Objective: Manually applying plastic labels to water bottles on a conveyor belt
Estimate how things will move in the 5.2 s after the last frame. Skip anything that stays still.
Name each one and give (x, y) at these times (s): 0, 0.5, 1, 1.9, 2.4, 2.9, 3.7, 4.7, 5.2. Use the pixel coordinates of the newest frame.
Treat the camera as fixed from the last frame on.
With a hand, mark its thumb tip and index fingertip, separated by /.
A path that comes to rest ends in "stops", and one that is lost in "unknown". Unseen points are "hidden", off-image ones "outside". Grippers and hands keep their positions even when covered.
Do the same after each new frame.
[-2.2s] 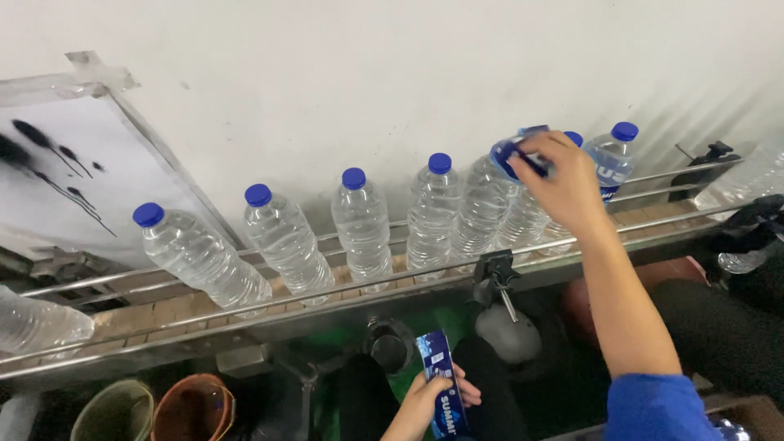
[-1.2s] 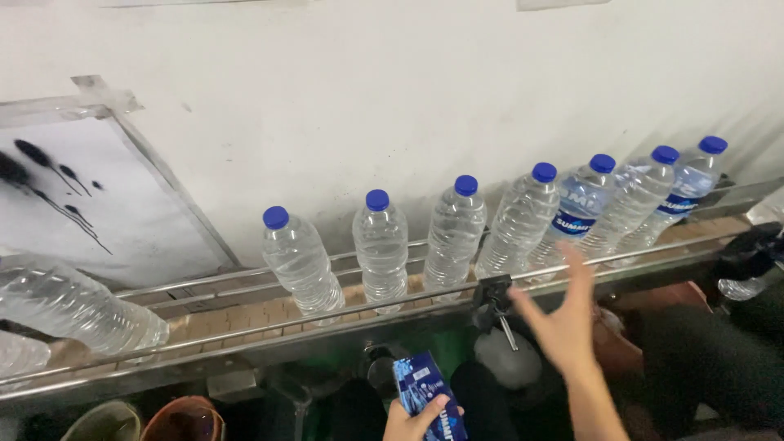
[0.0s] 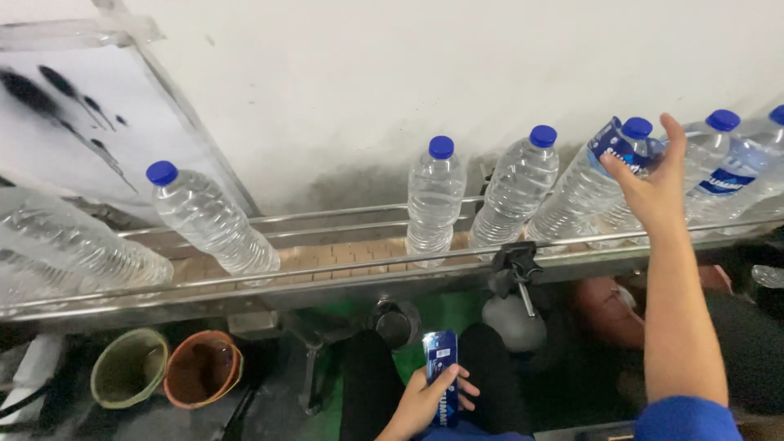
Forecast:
stack of blue plastic labels: (442, 377) (443, 386) (445, 369) (430, 362) (431, 348) (456, 358) (465, 368) (447, 357) (456, 364)
blue plastic sleeve label: (622, 151) (670, 170) outside outside outside outside hidden hidden hidden
blue plastic sleeve label: hidden hidden hidden (685, 127) (719, 162) outside outside outside hidden
blue plastic sleeve label: hidden hidden hidden hidden hidden hidden (490, 143) (707, 179) (707, 179)
left hand: (458, 365)/(469, 376) (459, 379)/(463, 381) (450, 361)/(457, 361) (447, 359)/(448, 373) (442, 353)/(453, 350) (475, 354)/(466, 339) (478, 349)/(486, 374) (469, 355)/(466, 348) (468, 346)/(484, 364)
right hand: (609, 159)/(665, 118) (632, 182)/(716, 154) (467, 375)/(471, 353) (637, 149)/(698, 101) (657, 182)/(747, 151) (603, 265)/(646, 230) (458, 160)/(466, 128) (486, 327)/(499, 260) (532, 237)/(536, 217)

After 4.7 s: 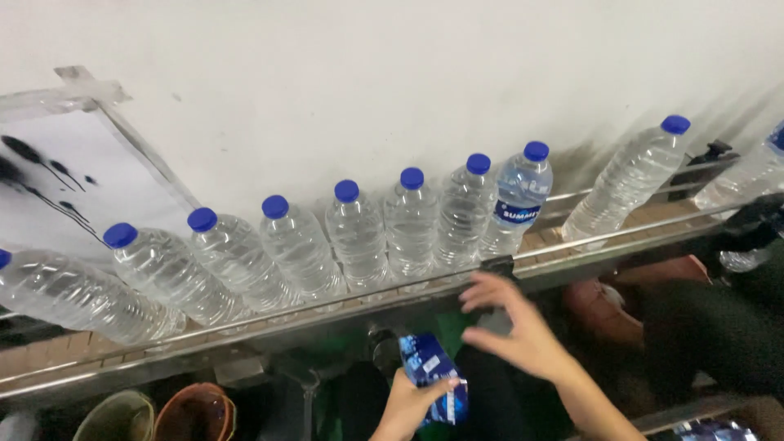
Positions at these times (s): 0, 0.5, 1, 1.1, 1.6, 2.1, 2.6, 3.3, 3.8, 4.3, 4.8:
stack of blue plastic labels: (434, 377) (443, 383) (435, 388) (435, 392) (436, 393) (443, 392) (445, 386) (460, 383) (445, 369) (458, 390) (433, 380)
blue plastic sleeve label: hidden (503, 215) (510, 183) (518, 183) (577, 173) (612, 160) outside stops
blue plastic sleeve label: hidden hidden hidden hidden hidden hidden hidden (671, 125) (737, 122) stops
blue plastic sleeve label: hidden hidden hidden hidden hidden hidden hidden hidden hidden (635, 123) (670, 133)
left hand: (455, 372)/(452, 365) (453, 363)/(472, 379) (447, 370)/(463, 386) (449, 371)/(464, 387) (452, 379)/(464, 391) (458, 387)/(470, 383) (464, 375)/(463, 374) (475, 382)/(486, 382) (449, 352)/(463, 352) (470, 373)/(486, 397) (447, 372)/(462, 391)
right hand: (466, 342)/(471, 274) (496, 249)/(498, 229) (498, 181)/(526, 136) (506, 179)/(544, 126) (552, 179)/(618, 139) (585, 172)/(640, 127) (588, 229)/(641, 183) (636, 145)/(646, 134) (466, 360)/(466, 326) (610, 138)/(617, 122) (643, 142)/(702, 99)

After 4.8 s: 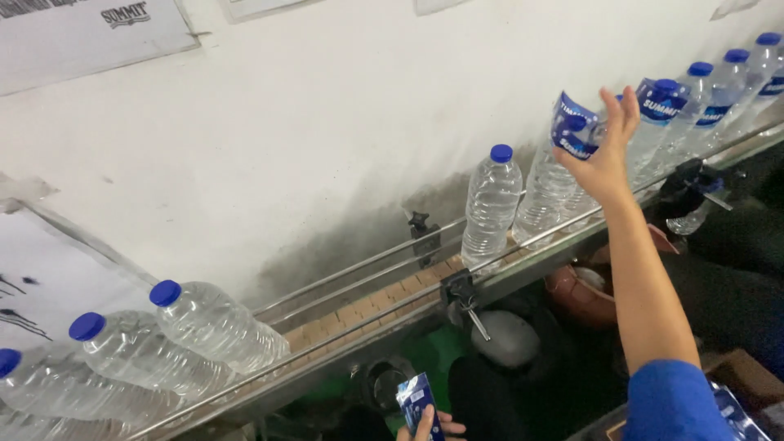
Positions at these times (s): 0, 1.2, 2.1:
blue plastic sleeve label: (577, 127) (624, 130) hidden
left hand: (431, 398)/(451, 414) (441, 393)/(441, 395) (431, 394)/(443, 393)
right hand: (556, 140)/(594, 93) (562, 209)/(587, 185) (389, 213)/(386, 163)

